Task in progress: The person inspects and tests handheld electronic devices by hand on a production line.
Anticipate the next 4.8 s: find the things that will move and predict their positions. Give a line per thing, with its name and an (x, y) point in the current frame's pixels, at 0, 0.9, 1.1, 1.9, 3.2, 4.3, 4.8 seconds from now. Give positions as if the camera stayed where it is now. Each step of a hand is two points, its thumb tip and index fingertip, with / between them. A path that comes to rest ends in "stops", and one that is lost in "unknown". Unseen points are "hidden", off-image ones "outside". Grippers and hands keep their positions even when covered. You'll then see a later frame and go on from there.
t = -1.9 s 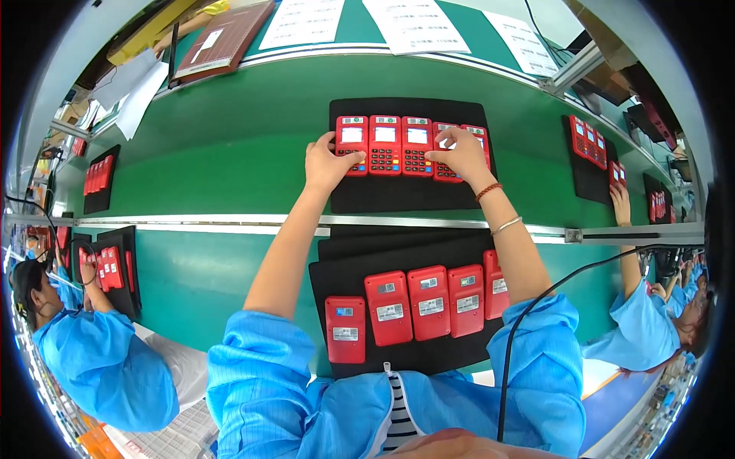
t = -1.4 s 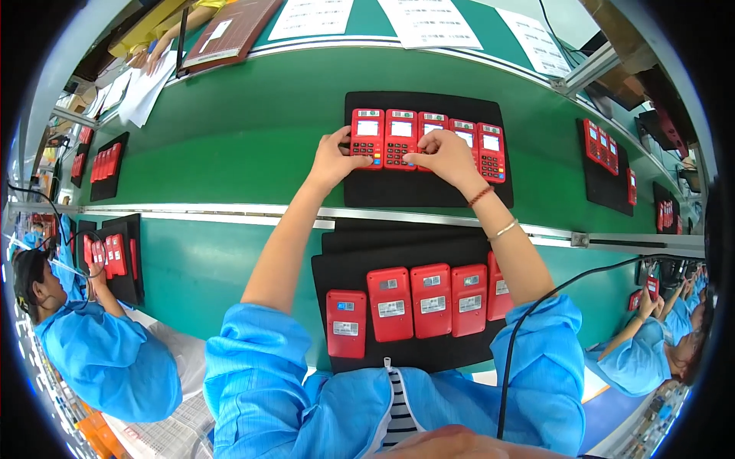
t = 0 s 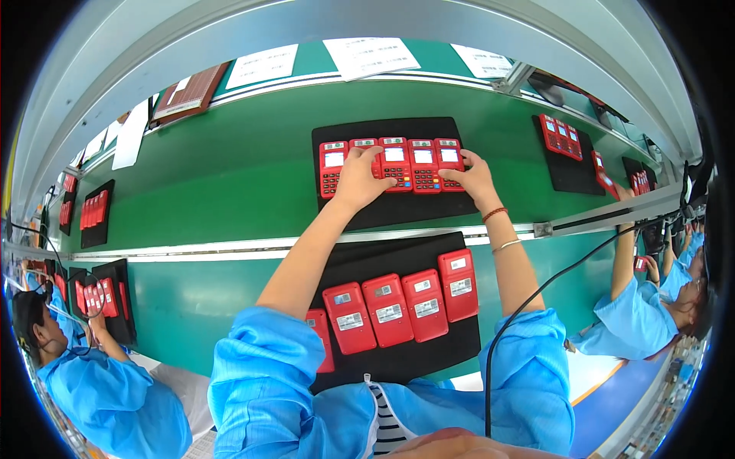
red payment terminal: (320, 339) hidden hidden hidden hidden (312, 333) (305, 336)
red payment terminal: (458, 285) (458, 285) (458, 285) (458, 285) (458, 285) (458, 282) (443, 298)
left hand: (393, 183)/(378, 150) (409, 187)/(399, 140) (409, 184)/(401, 141) (420, 189)/(411, 146) (422, 229)/(430, 209) (345, 359)/(306, 326) (303, 348)/(284, 325)
right hand: (437, 172)/(457, 154) (438, 189)/(465, 145) (440, 187)/(467, 145) (467, 183)/(482, 158) (469, 192)/(474, 174) (461, 293)/(478, 264) (364, 343)/(363, 313)

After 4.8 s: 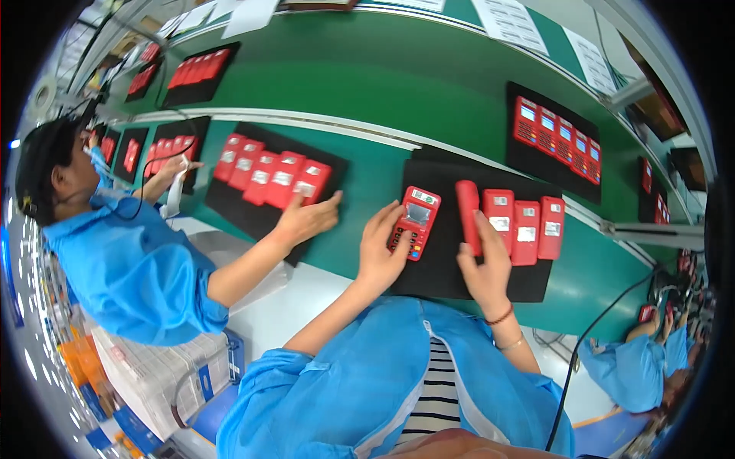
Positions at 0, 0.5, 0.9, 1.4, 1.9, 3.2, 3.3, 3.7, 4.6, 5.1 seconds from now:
red payment terminal: (415, 223) (418, 202) (415, 200) (413, 199) stops
red payment terminal: (469, 216) (447, 205) stops
red payment terminal: (498, 221) (500, 212) (478, 213) stops
red payment terminal: (525, 233) (525, 233) (524, 217) (502, 221) stops
red payment terminal: (551, 227) (551, 227) (551, 227) (542, 224) (526, 224) stops
left hand: (405, 234)/(397, 207) (417, 215)/(404, 187) (415, 219)/(401, 190) (415, 224)/(400, 189) (412, 236)/(415, 218) (438, 253)/(447, 218) (437, 253)/(446, 219) (434, 248)/(444, 218) (439, 246)/(452, 215) (439, 247)/(450, 216)
right hand: (465, 247)/(476, 218) (498, 236)/(515, 211) (517, 233)/(535, 212) (538, 242)/(553, 224) (520, 260)/(533, 240) (496, 270)/(510, 240) (497, 268)/(510, 239) (499, 263)/(509, 236) unknown

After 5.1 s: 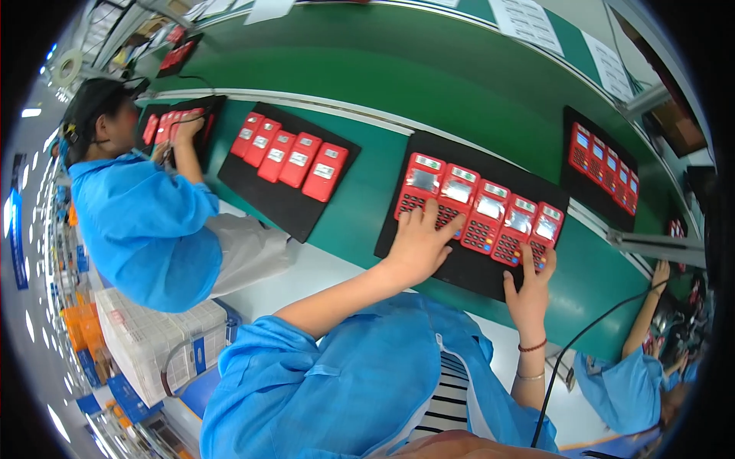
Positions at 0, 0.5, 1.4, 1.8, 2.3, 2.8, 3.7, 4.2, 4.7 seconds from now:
left hand: (444, 248)/(460, 216) (438, 247)/(456, 215) (438, 246)/(455, 214) (435, 251)/(451, 216) (435, 257)/(443, 221) (435, 245)/(453, 212) (443, 253)/(450, 215) stops
right hand: (510, 276)/(525, 243) (506, 277)/(521, 244) (493, 266)/(506, 240) (480, 255)/(491, 232) (479, 249)/(493, 226) (482, 248)/(495, 225) (483, 251)/(496, 226) (495, 280)/(523, 248) (497, 277)/(516, 246)

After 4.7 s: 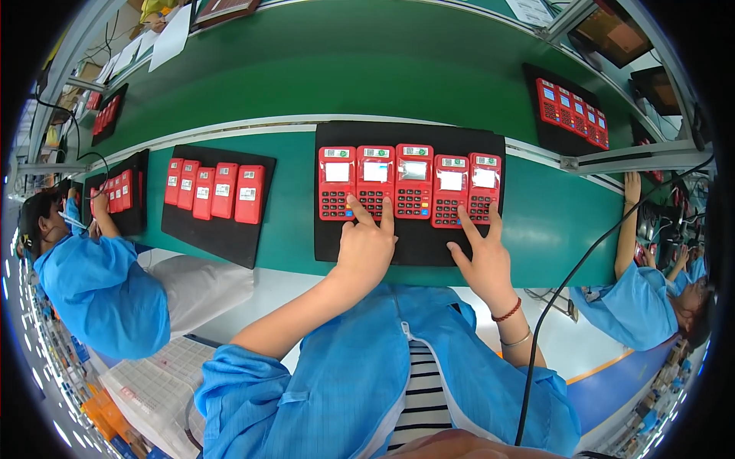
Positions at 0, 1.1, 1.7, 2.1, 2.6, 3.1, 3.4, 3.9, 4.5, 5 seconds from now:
left hand: (390, 238)/(382, 199) (381, 240)/(376, 202) (364, 246)/(362, 208) (358, 247)/(358, 210) (358, 248)/(359, 211) (324, 214)/(314, 187) (347, 199)/(318, 159) (351, 210)/(323, 159) (347, 199)/(328, 157) (348, 214)/(325, 158)
right hand: (454, 246)/(464, 208) (433, 230)/(437, 203) (431, 219)/(432, 192) (433, 225)/(430, 198) (435, 230)/(428, 197) (494, 203)/(500, 191) (483, 199)/(489, 192) (389, 215)/(397, 205) (389, 199)/(405, 200) (387, 213)/(403, 207)

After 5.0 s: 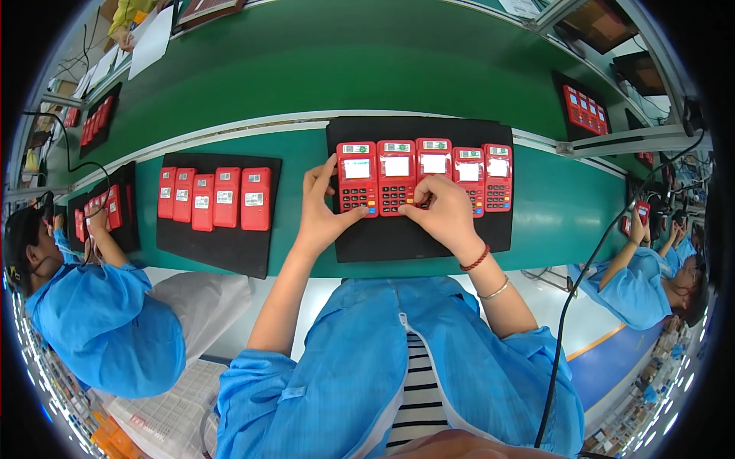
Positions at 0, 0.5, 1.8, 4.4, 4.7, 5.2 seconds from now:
black mat with red terminals: (216, 207) (216, 207) (216, 207) (377, 181) (424, 179) (447, 172)
left hand: (363, 213)/(335, 156) (424, 209)/(418, 159) (423, 202)/(417, 162) (325, 197)/(301, 178) (366, 212)/(340, 188) (289, 173)/(276, 165)
right hand: (404, 210)/(421, 202) (470, 208)/(503, 163) (479, 208)/(505, 168) (425, 168)/(425, 158) (519, 158)/(512, 150) (503, 163)/(511, 144)

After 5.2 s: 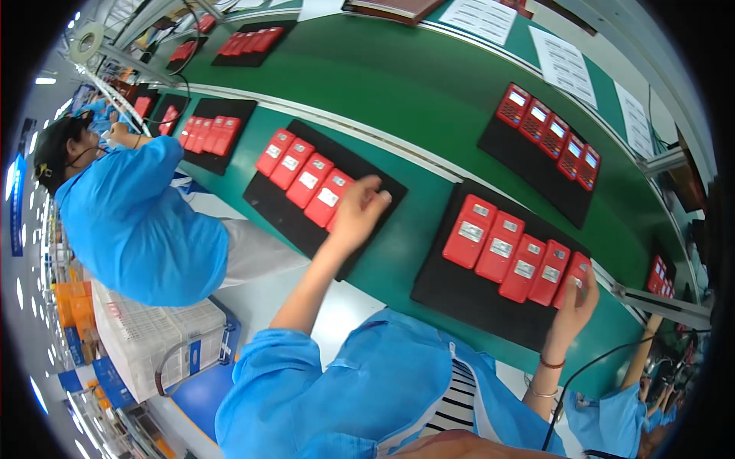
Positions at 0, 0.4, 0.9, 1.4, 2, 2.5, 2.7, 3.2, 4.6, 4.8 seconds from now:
black foam mat: (296, 220) (301, 240) (469, 305) (486, 299) (467, 292) stops
red payment terminal: (274, 151) (266, 159) (403, 226) (450, 218) (423, 218) (423, 215) (423, 215) (421, 214) stops
red payment terminal: (292, 163) (283, 172) (446, 238) (480, 236) (481, 224) (457, 234) stops
red payment terminal: (310, 180) (304, 188) (479, 247) (504, 248) (506, 244) (507, 241) (496, 244) (488, 247) stops
red payment terminal: (328, 197) (326, 204) (513, 262) (537, 266) (527, 260) stops
red payment terminal: (348, 215) (348, 218) (545, 275) (561, 277) (555, 271) (555, 271) (555, 271) (553, 265) stops
left hand: (383, 198)/(374, 184) (276, 148)/(264, 158) (403, 208)/(396, 196) (449, 241)/(426, 182) (412, 234)/(409, 205) (450, 255)/(449, 209) (447, 254)/(447, 215) (438, 249)/(435, 214) (437, 277)/(446, 241) (440, 280)/(451, 242)
right hand: (562, 278)/(575, 264) (357, 217)/(368, 210) (546, 269)/(560, 245) (559, 260)/(579, 250) (470, 251)/(485, 229) (497, 271)/(515, 245) (511, 277)/(520, 258) (535, 283)/(554, 264) (502, 304)/(531, 273) (494, 304)/(526, 271)

